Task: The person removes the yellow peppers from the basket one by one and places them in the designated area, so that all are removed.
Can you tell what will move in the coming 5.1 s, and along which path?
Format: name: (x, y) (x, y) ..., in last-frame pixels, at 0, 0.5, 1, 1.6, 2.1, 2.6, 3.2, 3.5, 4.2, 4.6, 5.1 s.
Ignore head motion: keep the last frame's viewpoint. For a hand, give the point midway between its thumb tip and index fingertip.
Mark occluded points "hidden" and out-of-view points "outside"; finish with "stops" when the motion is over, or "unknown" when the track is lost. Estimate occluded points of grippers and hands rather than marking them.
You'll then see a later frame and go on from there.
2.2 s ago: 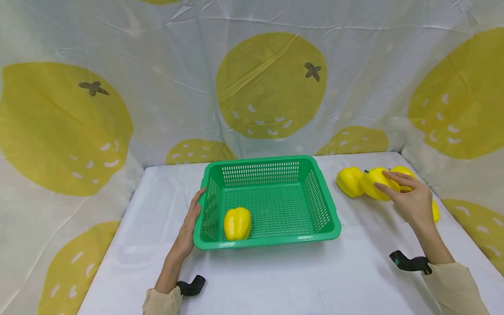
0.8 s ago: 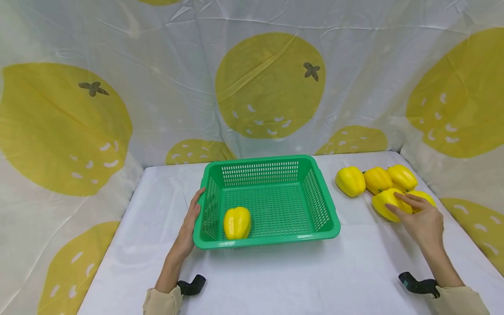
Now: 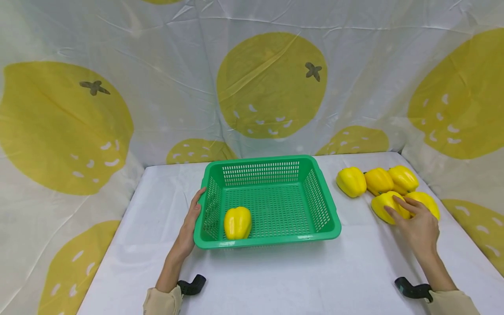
right hand: (388, 203) (390, 203) (378, 186) (334, 159) (281, 160) (240, 177) (230, 207) (230, 213) (233, 218) (233, 218) (236, 210)

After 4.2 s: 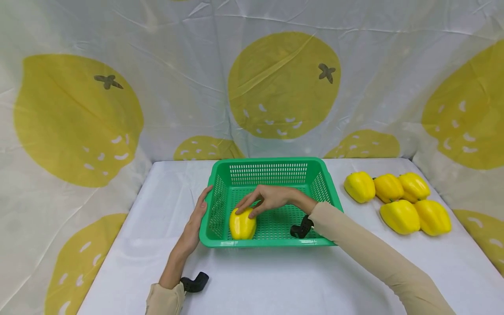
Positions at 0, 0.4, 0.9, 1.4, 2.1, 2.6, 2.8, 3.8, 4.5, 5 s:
yellow bell pepper: (243, 224) (243, 223) (247, 216) (255, 204) (258, 194) stops
right hand: (238, 217) (238, 218) (242, 210) (249, 197) (252, 189) (251, 188) (250, 188) (251, 190) (244, 191) (245, 195)

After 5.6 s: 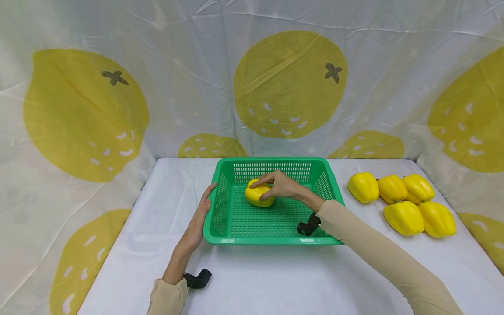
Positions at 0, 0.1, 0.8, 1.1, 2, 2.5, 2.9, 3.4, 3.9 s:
yellow bell pepper: (259, 192) (259, 193) (260, 194) (258, 190) (336, 155) (379, 186) (375, 206) (376, 213) (374, 215)
right hand: (250, 194) (250, 194) (248, 195) (247, 189) (332, 150) (374, 181) (367, 201) (367, 209) (365, 210)

